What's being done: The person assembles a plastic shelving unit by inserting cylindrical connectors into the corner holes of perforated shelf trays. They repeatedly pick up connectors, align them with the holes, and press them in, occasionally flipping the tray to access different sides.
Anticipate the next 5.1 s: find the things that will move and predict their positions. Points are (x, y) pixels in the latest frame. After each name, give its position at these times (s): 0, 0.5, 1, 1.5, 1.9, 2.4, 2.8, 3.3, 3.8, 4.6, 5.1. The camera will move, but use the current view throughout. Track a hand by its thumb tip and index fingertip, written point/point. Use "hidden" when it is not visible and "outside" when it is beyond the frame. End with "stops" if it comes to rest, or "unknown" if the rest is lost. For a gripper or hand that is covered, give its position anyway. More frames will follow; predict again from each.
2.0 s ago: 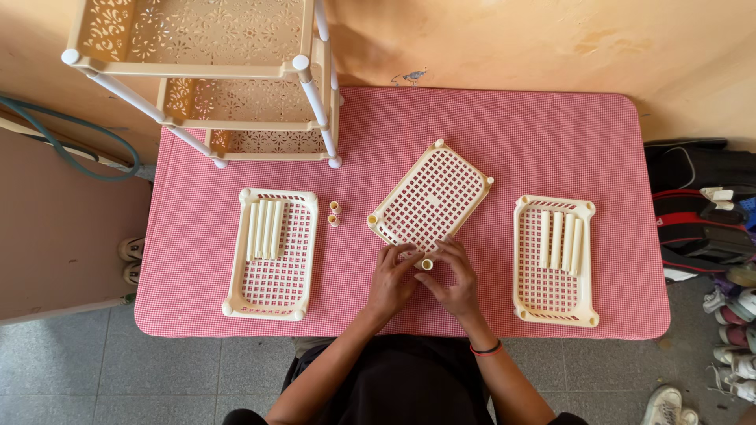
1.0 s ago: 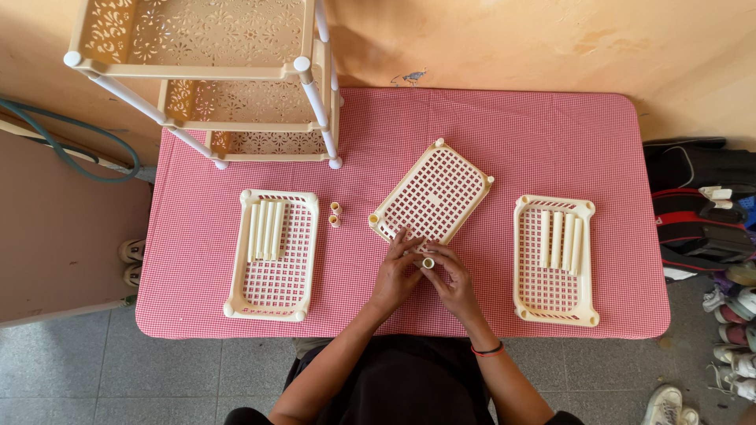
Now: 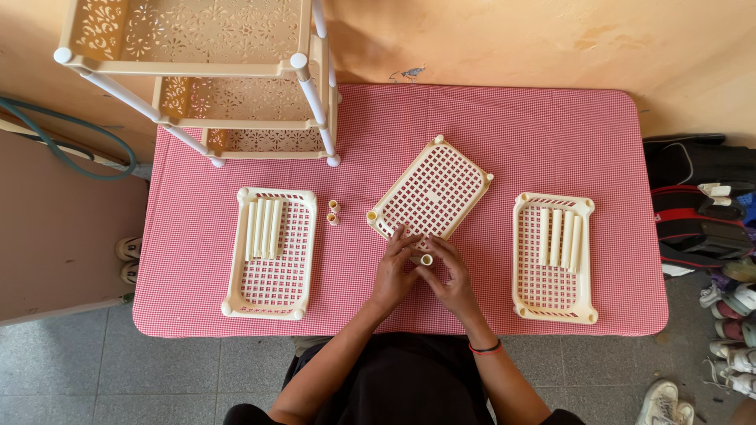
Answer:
right hand: (418, 270)/(425, 244) (420, 268)/(423, 257) (423, 267)/(423, 249) (426, 266)/(424, 252) (425, 267)/(425, 252) (425, 264)/(428, 250) (421, 269)/(429, 251) (432, 267)/(433, 252) stops

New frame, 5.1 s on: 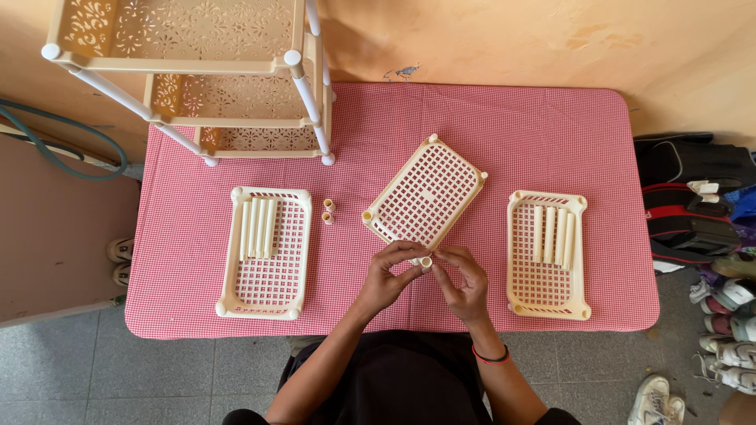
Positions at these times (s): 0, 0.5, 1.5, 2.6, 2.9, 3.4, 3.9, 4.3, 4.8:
short cream cylindrical connector: (423, 262) (422, 258) (405, 260) (322, 235) stops
short cream cylindrical connector: (366, 216) (366, 216) (366, 216) (366, 216) (366, 216) (366, 216) (377, 233) (383, 252) (407, 260)
left hand: (427, 270)/(430, 255) (426, 266)/(425, 253) (399, 266)/(399, 248) (335, 270)/(313, 241) (336, 271)/(313, 241) (365, 258)/(348, 229) (378, 242)/(380, 226) (382, 260)/(383, 247) (404, 270)/(401, 256)
right hand: (434, 266)/(433, 255) (434, 264)/(433, 252) (408, 271)/(410, 258) (317, 243)/(324, 229) (320, 244)/(327, 227) (388, 260)/(401, 243) (420, 265)/(430, 242) (433, 259)/(451, 228) (436, 260)/(445, 248)

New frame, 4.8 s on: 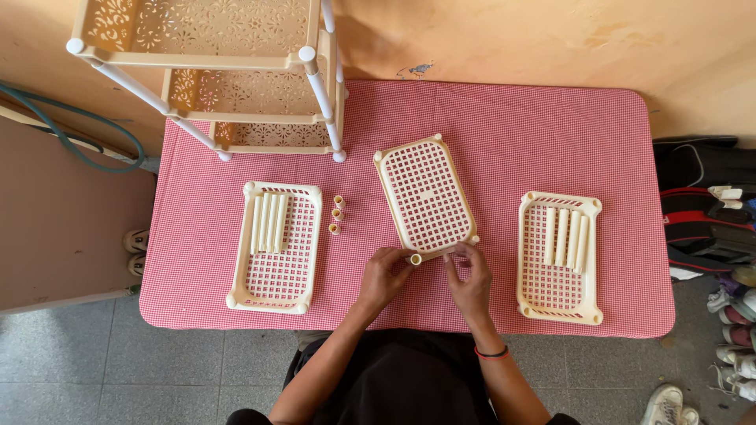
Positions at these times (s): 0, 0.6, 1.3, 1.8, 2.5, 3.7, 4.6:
short cream cylindrical connector: (416, 259) (435, 259) stops
left hand: (413, 267)/(410, 254) (430, 270)/(431, 255) (427, 267)/(429, 256) (428, 265)/(428, 255) (426, 265)/(427, 253) (431, 264)/(428, 255) (432, 267)/(431, 253)
right hand: (445, 259)/(455, 247) (449, 259)/(450, 249) (426, 265)/(433, 257) (428, 268)/(428, 250) stops

